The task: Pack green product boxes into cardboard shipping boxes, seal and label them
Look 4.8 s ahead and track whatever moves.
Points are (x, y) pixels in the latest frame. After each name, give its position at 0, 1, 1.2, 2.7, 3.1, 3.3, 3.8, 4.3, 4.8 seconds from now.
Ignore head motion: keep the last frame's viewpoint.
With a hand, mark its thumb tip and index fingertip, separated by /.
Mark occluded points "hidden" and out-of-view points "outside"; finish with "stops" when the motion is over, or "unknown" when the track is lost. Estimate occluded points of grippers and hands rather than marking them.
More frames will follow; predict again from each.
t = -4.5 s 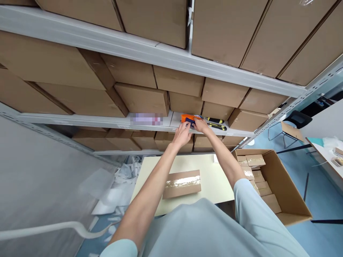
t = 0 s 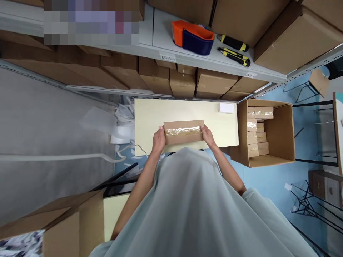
small taped cardboard box: (184, 132) (189, 127) (190, 125) (186, 128) stops
left hand: (160, 125)/(167, 126) (171, 130)/(176, 132) (170, 131)/(175, 132) (170, 123)/(172, 123) (170, 123)/(172, 123) (170, 124)/(171, 122) (170, 124)/(172, 123) (170, 124)/(172, 124) (165, 127)/(162, 124)
right hand: (203, 124)/(199, 122) (206, 132)/(202, 131) (206, 132)/(203, 129) unknown

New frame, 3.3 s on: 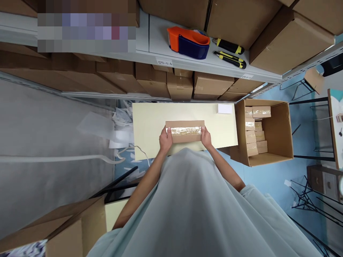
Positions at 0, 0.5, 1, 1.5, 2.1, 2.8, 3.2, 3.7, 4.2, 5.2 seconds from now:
small taped cardboard box: (185, 131) (185, 132) (185, 132) (184, 133) (191, 133) (193, 129) stops
white adhesive label: (225, 109) (225, 109) (225, 109) (225, 109) (225, 109) (225, 109) (225, 109) (223, 108) (223, 107) (212, 106)
left hand: (169, 127)/(170, 125) (169, 128)/(171, 126) (169, 128)/(171, 127) (164, 131)/(161, 127) (175, 133)/(172, 129) (191, 117)/(190, 112) (221, 113)/(222, 109) (223, 116)/(223, 112) (224, 115)/(225, 112) (207, 103)/(205, 105)
right hand: (203, 126)/(199, 124) (203, 127)/(200, 125) (203, 127)/(199, 124) (204, 130)/(205, 124) (210, 127)/(209, 126) (222, 116)/(221, 114) (229, 115)/(225, 112) (229, 115)/(224, 113) (229, 114)/(226, 114) (221, 111)/(218, 104)

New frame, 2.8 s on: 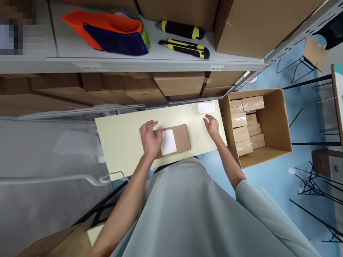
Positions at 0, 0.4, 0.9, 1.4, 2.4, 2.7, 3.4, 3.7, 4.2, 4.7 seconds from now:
white adhesive label: (206, 108) (206, 108) (205, 107) (206, 106) (191, 108) (190, 108) (191, 111) (185, 118) (165, 154) (151, 157)
left hand: (160, 128)/(159, 122) (200, 116)/(202, 111) (206, 117)/(207, 112) (207, 116)/(208, 111) (185, 105)/(183, 107) (185, 106)/(184, 109) (186, 110)/(183, 115) (179, 115)/(175, 122) (152, 149)/(153, 147) (127, 157)/(134, 153)
right hand: (204, 118)/(203, 116) (214, 114)/(209, 112) (214, 114)/(209, 112) (214, 113)/(211, 114) (203, 112)/(198, 104) (202, 112)/(198, 105) (200, 112)/(198, 104) (199, 111)/(199, 104) (165, 153)/(173, 152) (149, 160)/(163, 160)

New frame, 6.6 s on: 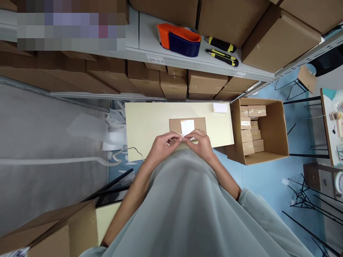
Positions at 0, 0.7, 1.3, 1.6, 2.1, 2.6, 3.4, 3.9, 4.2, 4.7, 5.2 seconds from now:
white adhesive label: (184, 136) (190, 131) (194, 125) (199, 118) (177, 125) (154, 132) (169, 130) (189, 132) (191, 131) (193, 132) (185, 135)
translucent label backing sheet: hidden (181, 131) (165, 128) (147, 121) (101, 127) (4, 110) hidden hidden hidden hidden hidden
left hand: (182, 139)/(183, 141) (174, 133)/(173, 135) (149, 131)/(148, 130) (141, 130)/(139, 130) (106, 130)/(99, 132) (21, 107)/(0, 100) (159, 132)/(162, 134) (185, 133)/(181, 134) (187, 132)/(184, 134) (187, 133)/(184, 135) (184, 135)/(181, 136)
right hand: (182, 139)/(182, 139) (200, 132)/(198, 133) (209, 125)/(208, 127) (208, 124)/(207, 126) (185, 127)/(187, 129) (163, 135)/(165, 137) (172, 144)/(169, 145) (185, 146)/(182, 149) (190, 145)/(189, 147) (198, 133)/(198, 136) (192, 138)/(192, 141)

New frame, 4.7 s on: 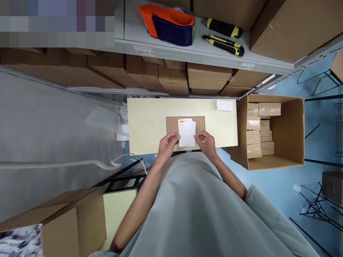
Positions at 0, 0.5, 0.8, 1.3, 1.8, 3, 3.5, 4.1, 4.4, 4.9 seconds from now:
white adhesive label: (187, 133) (179, 136) (185, 130) stops
left hand: (180, 135)/(178, 136) (177, 136)/(175, 137) (179, 131)/(178, 133) (179, 129)/(179, 131) (179, 130)/(180, 132) (182, 137)/(183, 127) (185, 134)/(185, 122) (180, 138)/(181, 126) stops
right hand: (193, 136)/(193, 139) (186, 141)/(186, 144) (191, 130)/(192, 134) (192, 128)/(191, 131) (192, 128)/(192, 130) (189, 138)/(188, 128) (188, 132)/(187, 122) (189, 135)/(188, 125) stops

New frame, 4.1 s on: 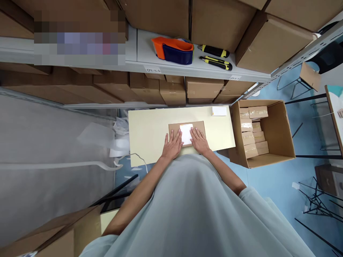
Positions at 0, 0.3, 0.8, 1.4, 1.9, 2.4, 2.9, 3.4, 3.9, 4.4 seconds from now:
orange and blue tape dispenser: (174, 51) (174, 51) (174, 51) (174, 51) (174, 51) (174, 51) (174, 51) (169, 49) (178, 101) (189, 131)
small taped cardboard box: (187, 134) (187, 134) (187, 134) (187, 133) (186, 134) (174, 133) (170, 132) stops
white adhesive label: (186, 134) (187, 134) (187, 134) (187, 133) (186, 134) (173, 134) (169, 130) stops
left hand: (183, 142)/(183, 132) (185, 140)/(184, 129) (185, 140)/(182, 129) (177, 142)/(171, 136) (176, 143)/(172, 136) (163, 143)/(161, 134) (164, 93)/(158, 78) (161, 65)/(160, 50) (176, 117)/(176, 113) (182, 138)/(183, 135)
right hand: (190, 139)/(189, 130) (189, 138)/(187, 129) (190, 138)/(189, 130) (201, 140)/(202, 131) unknown

